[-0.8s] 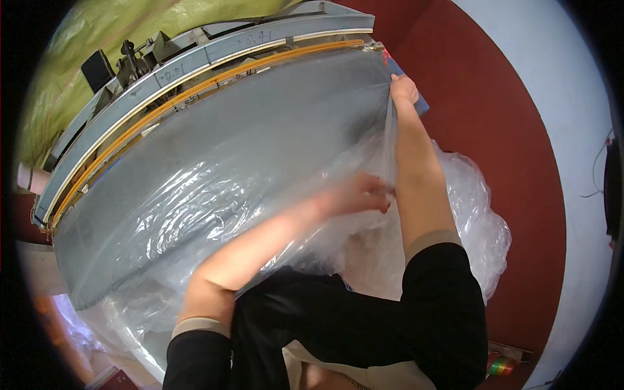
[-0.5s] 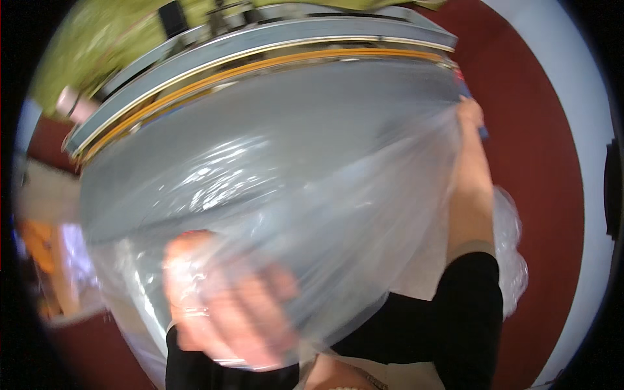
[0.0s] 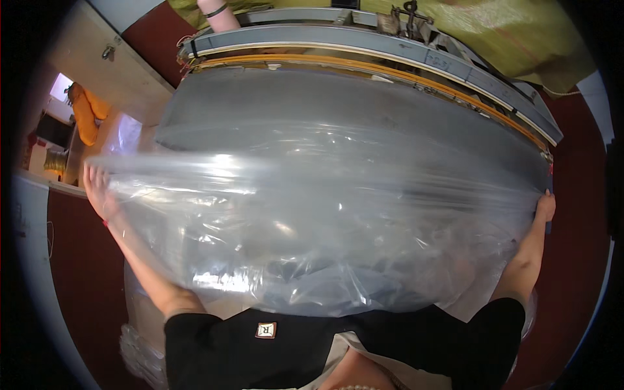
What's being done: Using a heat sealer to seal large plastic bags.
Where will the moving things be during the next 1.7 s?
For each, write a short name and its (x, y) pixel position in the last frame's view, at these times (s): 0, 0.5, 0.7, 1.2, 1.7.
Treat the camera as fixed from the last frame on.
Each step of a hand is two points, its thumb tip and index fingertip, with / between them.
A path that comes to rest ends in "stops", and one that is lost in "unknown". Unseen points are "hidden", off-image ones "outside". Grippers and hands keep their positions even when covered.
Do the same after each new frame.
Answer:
large clear plastic bag: (317, 224) (323, 202) (322, 201) (332, 192) (383, 172)
left hand: (96, 171)/(93, 161) (236, 165)/(231, 139) (243, 154)/(239, 131) (244, 117)/(239, 117) (217, 75)/(219, 78)
right hand: (548, 189)/(548, 195) (546, 187)/(547, 193) (547, 189)/(548, 196) (556, 195)/(550, 198) (542, 152)/(540, 155)

